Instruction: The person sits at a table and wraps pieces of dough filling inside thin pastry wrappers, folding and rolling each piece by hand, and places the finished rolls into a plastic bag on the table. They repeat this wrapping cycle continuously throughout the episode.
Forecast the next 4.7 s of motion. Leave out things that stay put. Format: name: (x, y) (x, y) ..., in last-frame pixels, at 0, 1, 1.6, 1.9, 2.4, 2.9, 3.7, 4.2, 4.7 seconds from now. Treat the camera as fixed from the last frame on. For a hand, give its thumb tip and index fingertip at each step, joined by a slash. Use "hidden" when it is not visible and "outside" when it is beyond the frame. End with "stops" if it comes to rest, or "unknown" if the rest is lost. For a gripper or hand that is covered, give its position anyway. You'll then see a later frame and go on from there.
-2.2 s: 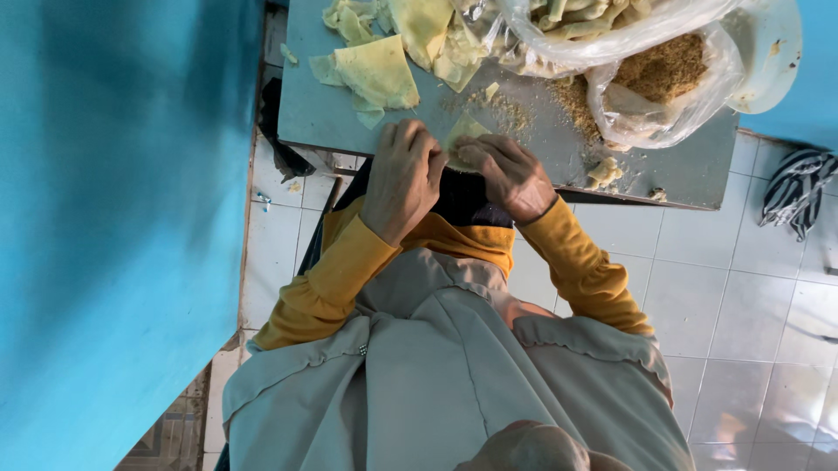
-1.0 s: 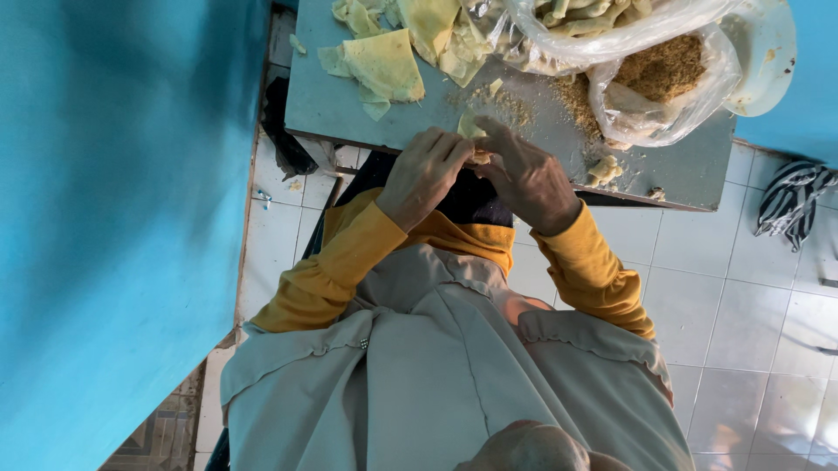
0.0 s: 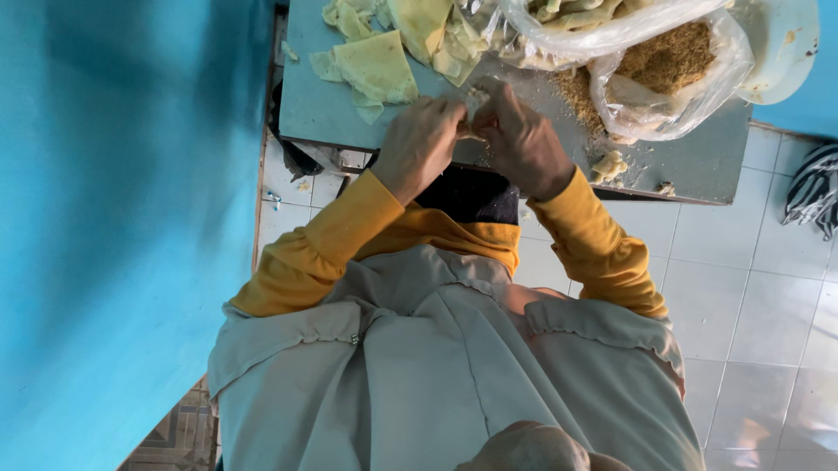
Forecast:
thin triangular pastry wrapper: hidden hidden hidden hidden (383, 46) (470, 76) (470, 145) stops
left hand: (454, 130)/(455, 119) (466, 147)/(465, 119) (354, 64)/(345, 18) (331, 58)/(333, 22) (371, 65)/(346, 27) (384, 69)/(361, 31) (442, 167)/(442, 162) stops
right hand: (477, 116)/(483, 88) (486, 144)/(480, 102) (550, 43)/(534, 34) (464, 57)/(448, 30) (403, 59)/(403, 16) (510, 79)/(508, 71) (630, 208)/(612, 181) (561, 174)/(533, 162) (502, 140)/(474, 101)

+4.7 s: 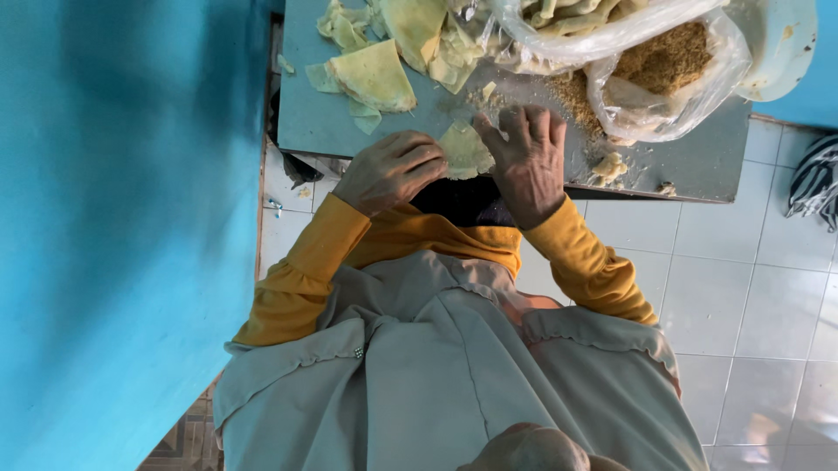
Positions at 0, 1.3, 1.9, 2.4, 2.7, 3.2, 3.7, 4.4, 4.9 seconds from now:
thin triangular pastry wrapper: (463, 150) (469, 148) (463, 147) (468, 144) (464, 143) (460, 136) (464, 134) (465, 127) (462, 125)
left hand: (436, 172)/(439, 163) (439, 171)/(439, 165) (434, 168)/(434, 168) (442, 176)/(449, 160) (445, 172)/(455, 153) (453, 161)/(455, 145) (459, 138)/(451, 129) (452, 147)/(451, 132) (454, 134)/(446, 88)
right hand: (499, 145)/(470, 108) (543, 107)/(552, 102) (500, 151)/(496, 129) (503, 151)/(494, 115) (483, 166)/(481, 123) (475, 136)/(467, 100) (475, 131)/(470, 89) (477, 133)/(470, 102) (480, 150)/(472, 104)

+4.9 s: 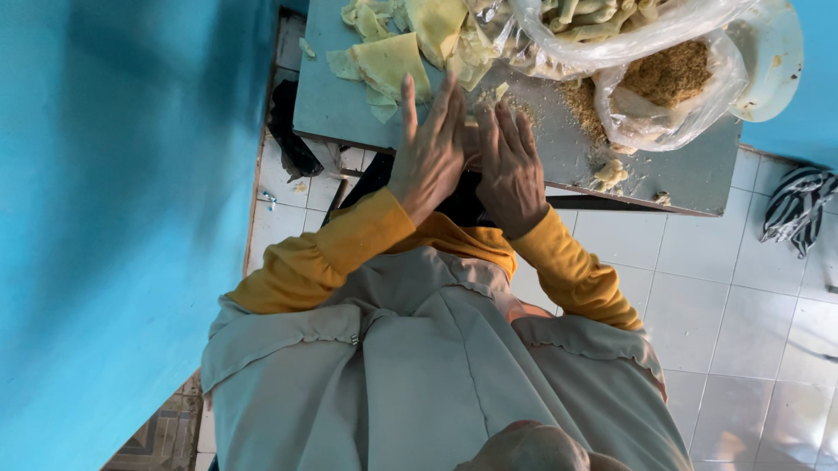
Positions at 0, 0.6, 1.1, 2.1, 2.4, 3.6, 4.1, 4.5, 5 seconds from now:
thin triangular pastry wrapper: hidden hidden (386, 53) (445, 34) (469, 63) (487, 135) (486, 139) (557, 142) (481, 143)
stack of pale yellow pastry wrappers: (390, 67) (398, 69) (388, 78) (405, 69) (403, 64) (403, 64) (403, 64) (416, 62) (402, 69)
left hand: (462, 135)/(458, 89) (369, 77)/(371, 31) (362, 64)/(356, 29) (377, 76)/(383, 29) (422, 97)/(433, 64) (475, 140)/(477, 134) (459, 139)/(462, 133) (398, 61)/(389, 39) (464, 177)/(462, 162)
right hand: (487, 151)/(484, 105) (619, 27)/(596, 13) (406, 66)/(407, 23) (472, 53)/(492, 16) (495, 95)/(521, 67) (506, 144)/(537, 117) (513, 142)/(536, 120) (555, 123)/(585, 102) (622, 199)/(612, 166)

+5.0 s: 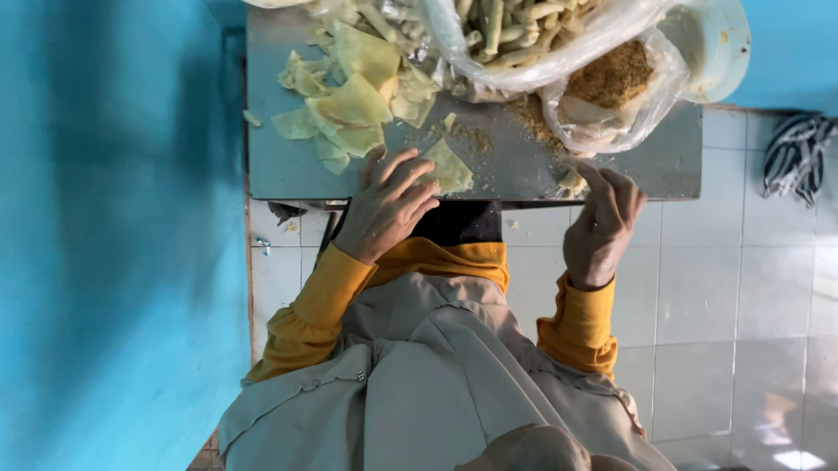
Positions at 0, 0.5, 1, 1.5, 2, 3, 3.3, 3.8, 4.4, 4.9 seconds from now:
left hand: (435, 203)/(430, 190) (424, 204)/(421, 187) (422, 202)/(424, 189) (422, 204)/(424, 192) (422, 199)/(424, 187) (414, 190)/(404, 179) (420, 190)/(404, 182) (422, 189)/(410, 188) (429, 203)/(436, 186) (433, 187)/(438, 173)
right hand: (594, 199)/(577, 170) (579, 227)/(558, 189) (476, 182)/(436, 154) (469, 193)/(436, 162) (472, 155)/(455, 135) (592, 56)/(599, 41) (465, 160)/(470, 148) (478, 172)/(474, 170) (483, 172)/(467, 144) (455, 180)/(447, 157)

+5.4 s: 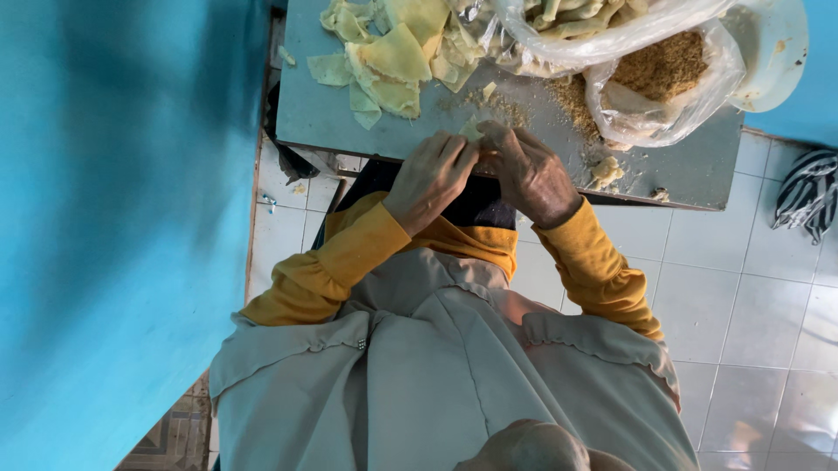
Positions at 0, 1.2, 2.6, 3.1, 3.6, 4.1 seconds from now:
thin triangular pastry wrapper: hidden hidden (435, 64) (504, 88) (477, 143) (476, 147)
left hand: (463, 165)/(468, 148) (455, 161)/(459, 137) (387, 80)/(367, 37) (396, 90)/(390, 57) (449, 185)/(452, 158) (445, 181)/(450, 157)
right hand: (487, 161)/(487, 129) (490, 140)/(487, 110) (449, 48)/outside (524, 102)/(507, 72) (636, 197)/(624, 165) (598, 225)/(589, 181)

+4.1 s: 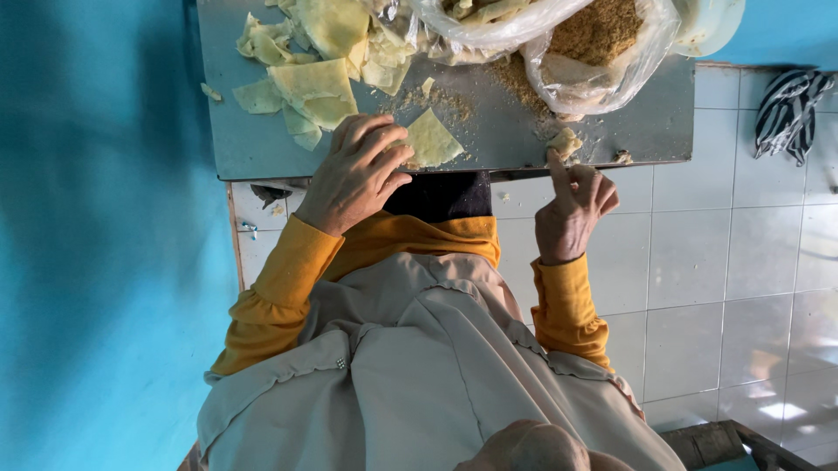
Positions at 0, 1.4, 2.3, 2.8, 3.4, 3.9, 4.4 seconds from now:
left hand: (406, 182)/(404, 157) (412, 174)/(412, 160) (414, 176)/(412, 160) (406, 161)/(401, 150) (402, 156)/(389, 143) (400, 152)/(387, 147) (417, 166)/(411, 147)
right hand: (570, 196)/(553, 153) (458, 159)/(425, 125) (541, 144)/(505, 138) (551, 44)/(560, 39) (494, 95)/(500, 77) (464, 158)/(442, 134) (467, 143)/(458, 107)

